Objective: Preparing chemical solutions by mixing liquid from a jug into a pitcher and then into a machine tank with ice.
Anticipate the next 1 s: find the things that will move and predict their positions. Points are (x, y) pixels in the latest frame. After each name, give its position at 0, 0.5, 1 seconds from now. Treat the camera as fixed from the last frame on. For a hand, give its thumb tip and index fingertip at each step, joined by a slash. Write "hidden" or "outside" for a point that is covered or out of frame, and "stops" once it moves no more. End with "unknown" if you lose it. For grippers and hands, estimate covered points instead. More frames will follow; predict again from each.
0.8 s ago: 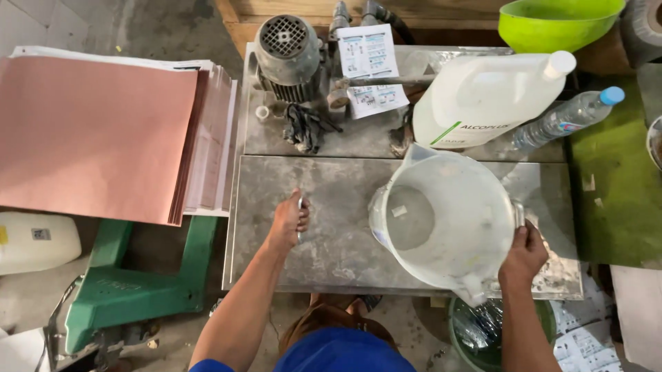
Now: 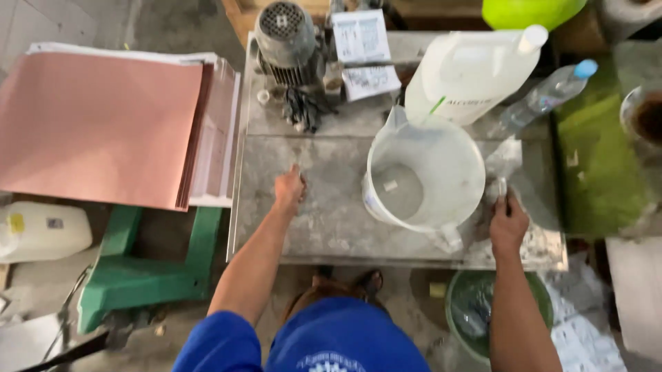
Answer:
metal tank lid with two handles: (393, 199) (383, 223) (372, 251)
left hand: (295, 165)/(303, 183) (288, 244)/(273, 236) (336, 304)/(333, 302)

